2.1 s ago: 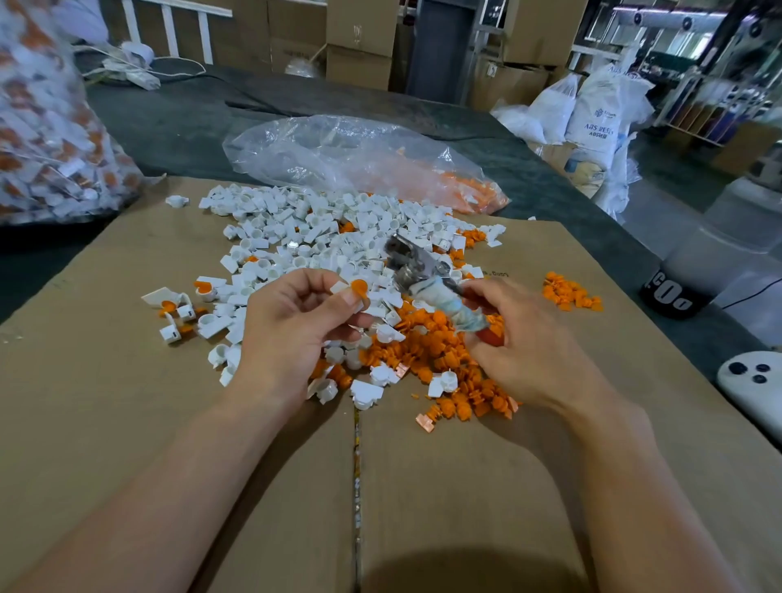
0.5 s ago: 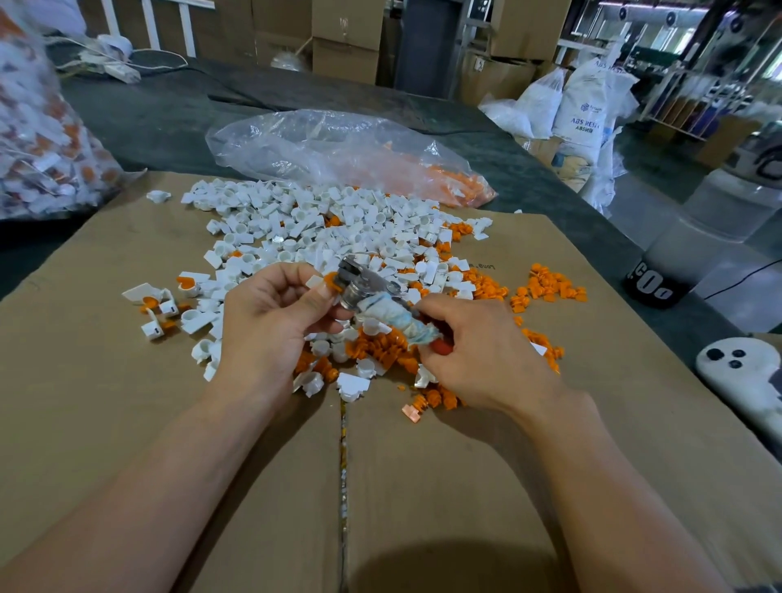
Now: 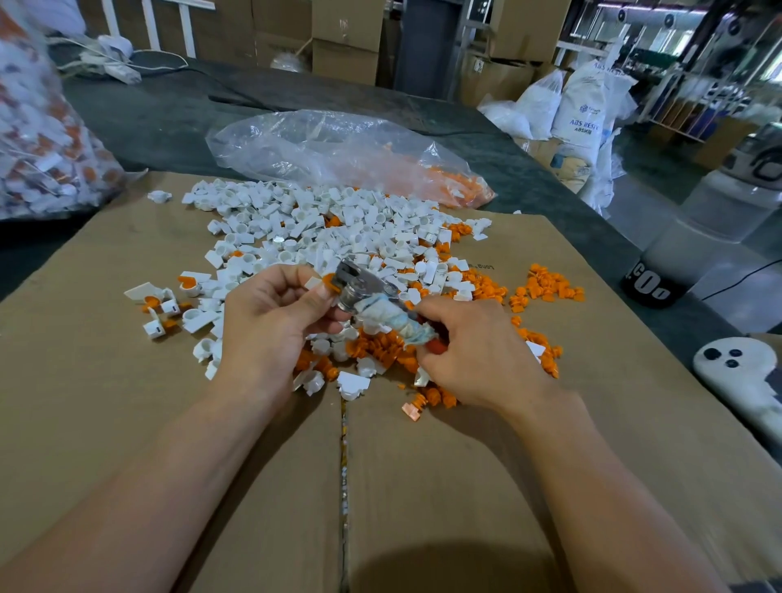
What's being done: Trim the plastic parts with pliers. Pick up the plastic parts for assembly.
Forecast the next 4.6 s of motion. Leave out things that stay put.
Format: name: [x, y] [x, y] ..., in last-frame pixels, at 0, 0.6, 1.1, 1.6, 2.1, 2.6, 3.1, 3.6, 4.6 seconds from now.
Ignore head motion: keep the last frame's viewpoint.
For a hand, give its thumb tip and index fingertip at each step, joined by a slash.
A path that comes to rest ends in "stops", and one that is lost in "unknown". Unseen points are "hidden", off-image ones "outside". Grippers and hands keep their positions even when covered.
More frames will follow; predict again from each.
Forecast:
red-handled pliers wrapped in cloth: [391, 317] [429, 284] [483, 279] [478, 296] [469, 298] [468, 298] [493, 305] stops
white plastic part with orange insert: [324, 282] [289, 258] [219, 306] [156, 350] stops
white plastic housing: hidden hidden hidden hidden hidden [313, 312] [371, 311] [371, 317] [364, 313]
orange plastic insert: hidden hidden hidden hidden hidden hidden hidden [425, 292] [385, 308]
left hand: [331, 285]/[330, 287] [294, 261]/[291, 243] [197, 287]/[216, 226] [226, 284]/[254, 243] [330, 334]/[359, 323] [334, 301]/[349, 298] [366, 316]/[377, 302] [371, 324]/[369, 324] [368, 325]/[373, 316]
right hand: [416, 342]/[414, 336] [428, 313]/[439, 285] [461, 304]/[497, 270] [453, 321]/[497, 287] [445, 324]/[490, 291] [446, 314]/[491, 287] [419, 298]/[417, 270] [417, 292]/[424, 278] [375, 318]/[373, 286]

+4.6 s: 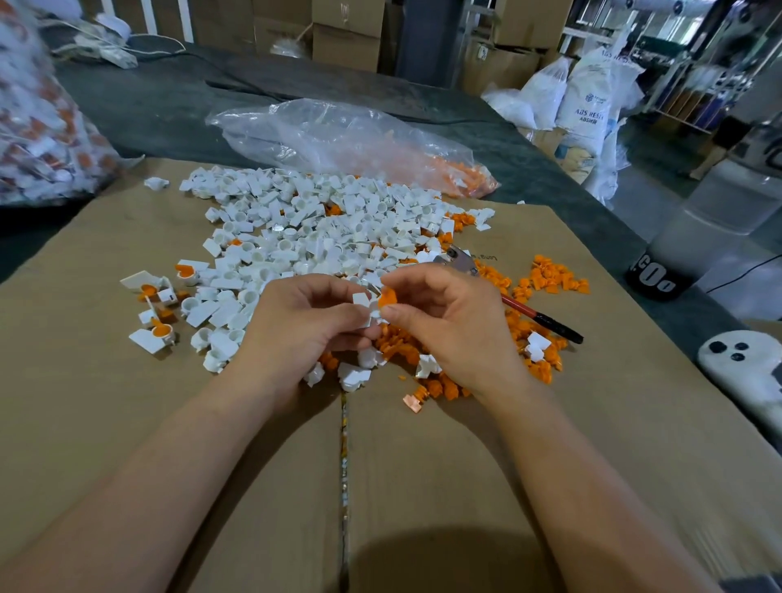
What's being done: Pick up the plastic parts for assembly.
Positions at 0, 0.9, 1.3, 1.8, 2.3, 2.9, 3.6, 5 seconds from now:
orange plastic insert: [387, 298] [384, 318] [375, 318] [375, 308] [380, 310] stops
right hand: [377, 308]/[375, 276] [376, 326]/[366, 302] [361, 334]/[357, 299] [364, 318]/[371, 284] [383, 310]/[372, 291] [378, 310]/[372, 300] [370, 329]/[365, 298] [372, 329]/[367, 296]

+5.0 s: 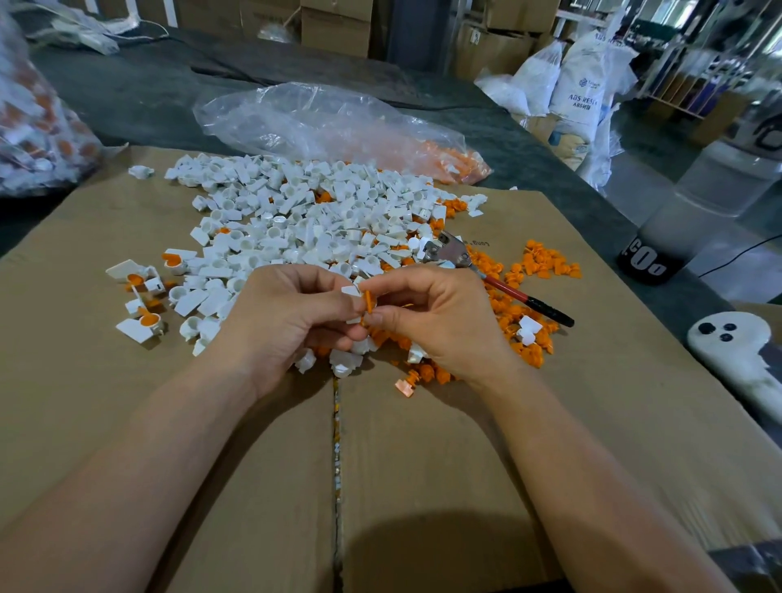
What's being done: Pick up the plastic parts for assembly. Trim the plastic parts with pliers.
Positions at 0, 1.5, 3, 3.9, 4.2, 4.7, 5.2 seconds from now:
red-handled pliers wrapped in cloth: [489, 279] [489, 279] [414, 267] [384, 291] [380, 294] [379, 296] [433, 252]
white plastic housing: [353, 292] [353, 294] [309, 256] [306, 254] [304, 258] [303, 257] [304, 250]
orange plastic insert: [368, 301] [367, 304] [324, 254] [321, 254] [318, 258] [317, 258] [319, 245]
left hand: [368, 310]/[360, 303] [365, 311]/[356, 305] [329, 262]/[315, 260] [324, 262]/[319, 258] [321, 263]/[318, 262] [320, 263]/[315, 260] [318, 251]/[318, 255]
right hand: [364, 315]/[358, 282] [444, 248]/[451, 237] [431, 306]/[408, 250] [406, 324]/[391, 310] [402, 324]/[394, 312] [400, 323]/[400, 316] [435, 285]/[436, 248]

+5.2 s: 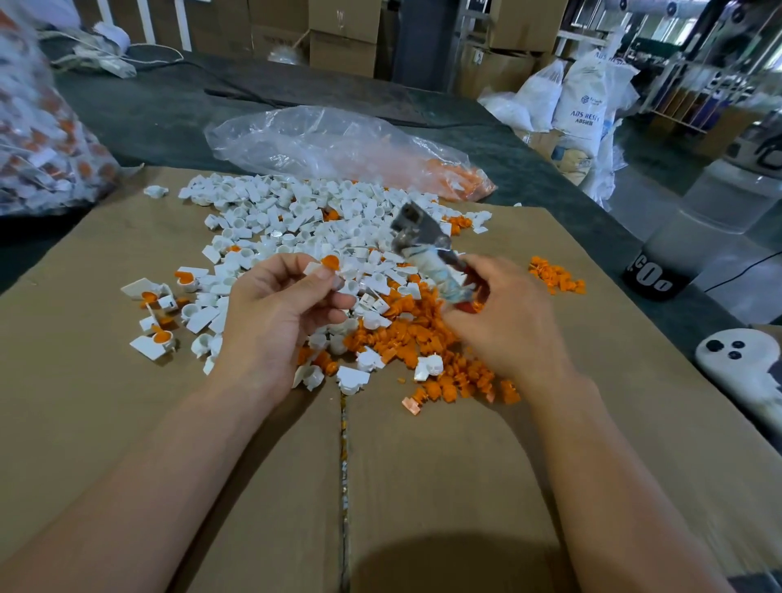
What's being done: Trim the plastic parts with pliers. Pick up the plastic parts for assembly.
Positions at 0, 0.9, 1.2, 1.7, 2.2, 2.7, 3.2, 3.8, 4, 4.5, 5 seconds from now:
red-handled pliers wrapped in cloth: [440, 269] [483, 289] [482, 290] [479, 292] [481, 294] [497, 305] stops
white plastic housing: [315, 268] [219, 247] [204, 276] [180, 323] stops
orange plastic insert: [330, 263] [230, 245] [209, 270] [173, 313] stops
white plastic housing: hidden hidden hidden hidden hidden [363, 302] [374, 291] [374, 308] [371, 304] [372, 308] [377, 286]
orange plastic insert: hidden hidden hidden hidden hidden hidden [406, 292] [386, 306] stops
left hand: [328, 268]/[329, 272] [235, 254]/[226, 265] [204, 255]/[203, 267] [333, 282]/[325, 291] [381, 330]/[386, 295] [365, 297]/[376, 288] [360, 294]/[368, 285] [378, 325]/[376, 304] [377, 319]/[375, 300] [380, 323]/[376, 307] [364, 300]/[378, 283]
right hand: [441, 301]/[442, 264] [462, 316]/[501, 275] [460, 316]/[500, 276] [451, 310]/[491, 288] [457, 305]/[497, 280] [398, 326]/[409, 324] [400, 293]/[404, 282] [385, 308]/[379, 300] [382, 305]/[379, 301] [384, 310]/[378, 304] [371, 308]/[361, 293]

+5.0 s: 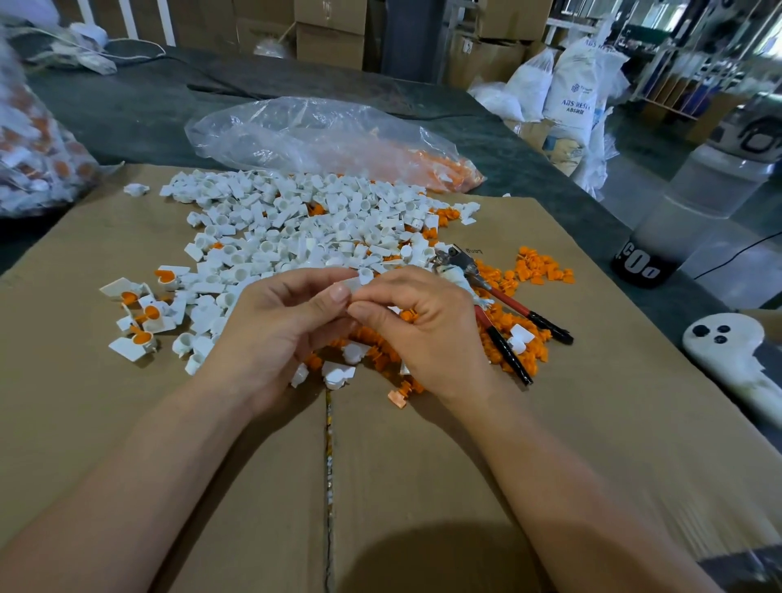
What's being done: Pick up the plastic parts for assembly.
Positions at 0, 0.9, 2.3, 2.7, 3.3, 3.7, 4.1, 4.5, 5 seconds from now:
white plastic housing: [358, 280] [354, 283] [338, 293] [339, 295] [340, 296] [338, 294] [341, 297] [343, 299] [341, 305]
left hand: [345, 294]/[360, 277] [345, 293]/[356, 288] [349, 310]/[343, 310] [355, 313]/[344, 312] [352, 312]/[344, 313] [350, 310]/[341, 314] [352, 313]/[344, 316] [362, 323]/[346, 316] [354, 323]/[347, 318]
right hand: [352, 302]/[343, 287] [349, 301]/[342, 272] [348, 323]/[350, 263] [352, 320]/[351, 267] [351, 323]/[348, 273] [353, 324]/[349, 273] [356, 320]/[358, 265] [355, 318]/[351, 273] [354, 323]/[347, 289]

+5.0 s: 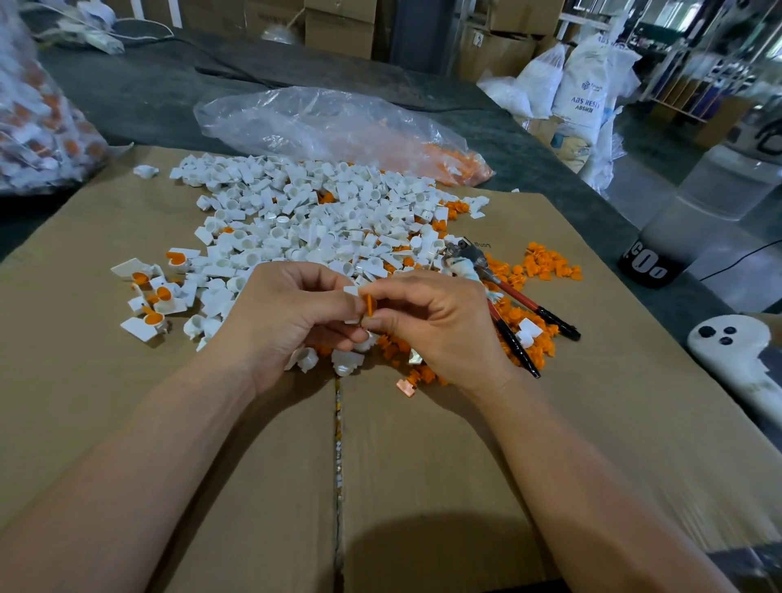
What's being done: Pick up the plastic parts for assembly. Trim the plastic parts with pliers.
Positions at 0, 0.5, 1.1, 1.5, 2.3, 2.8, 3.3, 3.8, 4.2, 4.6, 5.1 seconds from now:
red-handled pliers wrapped in cloth: [491, 287] [491, 287] [486, 287] [491, 273] [386, 266] [374, 276] [370, 281] [366, 285] [369, 281] [434, 249] [491, 262]
white plastic housing: [353, 292] [347, 284] [340, 280] [338, 278] [309, 243] [301, 240] [299, 245] [297, 249] [298, 245] [290, 242] hidden
orange plastic insert: [369, 303] [362, 293] [354, 287] [352, 284] [325, 240] [317, 240] [314, 245] [311, 248] [311, 245] [305, 247] hidden
left hand: [365, 311]/[359, 306] [358, 302]/[349, 297] [354, 293]/[345, 288] [352, 290]/[339, 290] [327, 245]/[318, 245] [319, 243]/[312, 242] [315, 247]/[310, 245] [313, 254]/[310, 253] [313, 249]/[309, 249] [290, 237]/[299, 217] [203, 262]/[214, 204]
right hand: [366, 311]/[359, 277] [468, 258]/[474, 242] [465, 320]/[495, 284] [496, 309]/[509, 266] [411, 316]/[392, 256] [404, 327]/[378, 275] [399, 323]/[374, 297] [386, 321]/[379, 313] [387, 315]/[386, 309] [423, 284]/[446, 244] [466, 292]/[504, 257]

